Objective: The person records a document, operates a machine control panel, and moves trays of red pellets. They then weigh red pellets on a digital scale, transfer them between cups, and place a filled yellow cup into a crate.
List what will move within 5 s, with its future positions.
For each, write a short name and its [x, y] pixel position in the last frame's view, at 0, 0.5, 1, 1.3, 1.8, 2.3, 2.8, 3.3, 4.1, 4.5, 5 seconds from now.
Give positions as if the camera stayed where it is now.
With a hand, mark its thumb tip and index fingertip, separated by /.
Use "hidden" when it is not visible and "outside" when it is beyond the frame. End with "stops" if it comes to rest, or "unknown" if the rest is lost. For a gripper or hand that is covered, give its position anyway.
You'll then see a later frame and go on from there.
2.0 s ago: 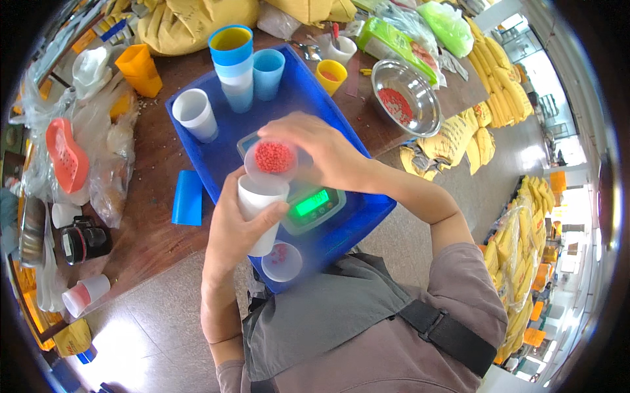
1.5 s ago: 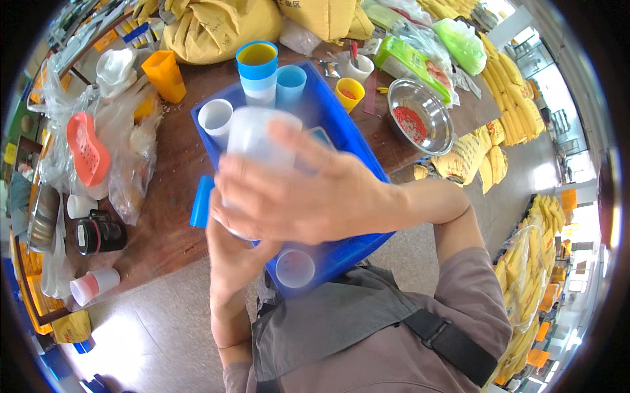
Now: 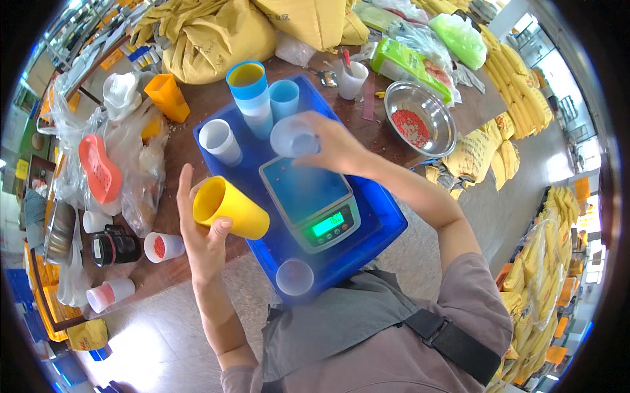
translucent plastic cup: [295, 138] [286, 179] [291, 175] [294, 173] [298, 169] stops
yellow plastic cup: [230, 208] [246, 188] [258, 144] [216, 159] [200, 237] [209, 246] [215, 260] [214, 265] [211, 279] [209, 274] [247, 226]
left hand: [235, 217]/[195, 167] [275, 211]/[230, 159] [305, 171]/[312, 151] [297, 165]/[296, 134] [155, 233]/[175, 204] [162, 239]/[187, 212] [173, 259]/[193, 230] [171, 267]/[191, 237] [169, 281]/[188, 250] [165, 277]/[186, 245] [225, 217]/[236, 192]
right hand: [295, 169]/[292, 123] [291, 200]/[283, 158] [297, 192]/[290, 159] [370, 120]/[370, 100] [404, 127]/[399, 118] [391, 114]/[386, 104] [302, 170]/[304, 167] [391, 104]/[385, 100] [305, 167]/[308, 163] [327, 141]/[320, 135] [411, 104]/[409, 97]

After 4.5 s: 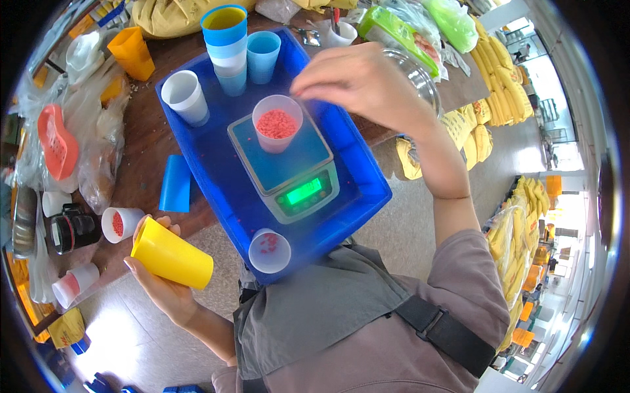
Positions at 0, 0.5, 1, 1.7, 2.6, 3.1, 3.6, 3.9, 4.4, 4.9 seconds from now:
yellow plastic cup: [171, 254] [214, 193] [228, 195] [160, 249] [158, 258] [156, 267] [155, 273] [153, 277] [145, 281] [158, 253]
left hand: [124, 261]/[145, 220] [187, 183]/[200, 152] [212, 183]/[214, 154] [111, 274]/[126, 216] [111, 276]/[124, 227] [110, 284]/[122, 237] [112, 289]/[122, 246] [112, 295]/[122, 252] [105, 295]/[116, 254] [120, 254]/[140, 210]
right hand: [314, 94]/[306, 87] [402, 71]/[400, 64] [350, 65]/[348, 59] [384, 74]/[382, 73] [339, 72]/[333, 71] [332, 70]/[329, 68] [296, 87]/[295, 84] [287, 92]/[288, 88] [325, 74]/[323, 69] [367, 98]/[367, 67]

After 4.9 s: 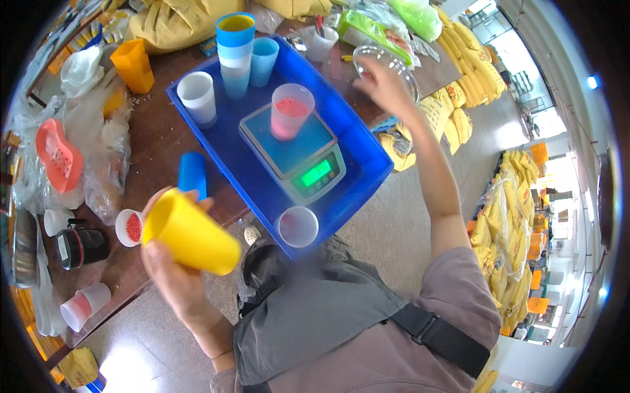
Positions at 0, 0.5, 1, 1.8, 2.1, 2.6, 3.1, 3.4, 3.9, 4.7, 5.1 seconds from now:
translucent plastic cup: [290, 111] [278, 85] [256, 95] [276, 120] stops
yellow plastic cup: [190, 234] [268, 163] [219, 185] [124, 211] [132, 200] [134, 197] [120, 206] [116, 211] [119, 219] [126, 214] [96, 315]
translucent cup of red pellets: [80, 309] [80, 309] [80, 309] [80, 309] [80, 309] [80, 309] [80, 309] [80, 309] [80, 309] [73, 321] [115, 374]
left hand: [150, 236]/[167, 194] [298, 155]/[267, 125] [251, 189]/[198, 157] [145, 203]/[121, 207] [153, 201]/[124, 201] [155, 198]/[128, 194] [145, 208]/[114, 198] [146, 218]/[104, 203] [121, 313]/[102, 319] [78, 309]/[65, 320] [125, 364]/[105, 367]
right hand: [356, 86]/[353, 60] [287, 120]/[262, 108] [268, 109]/[242, 88] [360, 129]/[365, 95] [247, 271]/[235, 248] [136, 234]/[137, 175] [114, 243]/[110, 202] [111, 249]/[105, 207] [123, 244]/[116, 207] [126, 240]/[121, 200] [117, 340]/[77, 289]

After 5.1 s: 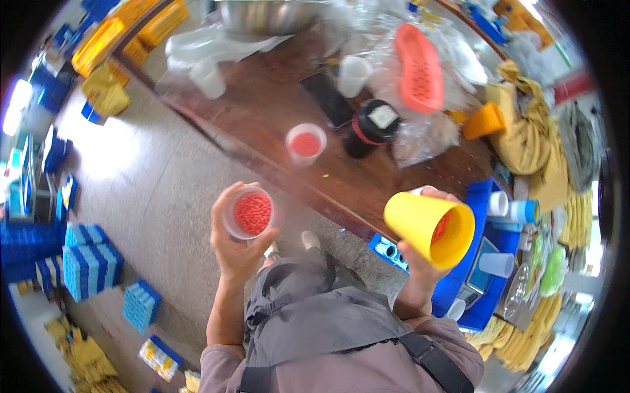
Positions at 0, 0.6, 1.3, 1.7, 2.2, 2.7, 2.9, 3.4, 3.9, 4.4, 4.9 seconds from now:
yellow plastic cup: [430, 228] [117, 193] [84, 79] [119, 11] outside outside outside outside outside outside outside
translucent cup of red pellets: [250, 212] hidden hidden [125, 12] outside outside outside outside outside outside outside
left hand: [279, 227]/[233, 184] [133, 198]/[120, 185] [93, 80]/[95, 80] [122, 10]/[124, 10] outside outside outside outside outside outside outside
right hand: [385, 244]/[438, 195] [109, 204]/[104, 173] [79, 78]/[84, 68] [138, 7]/[141, 1] outside outside outside outside outside outside outside

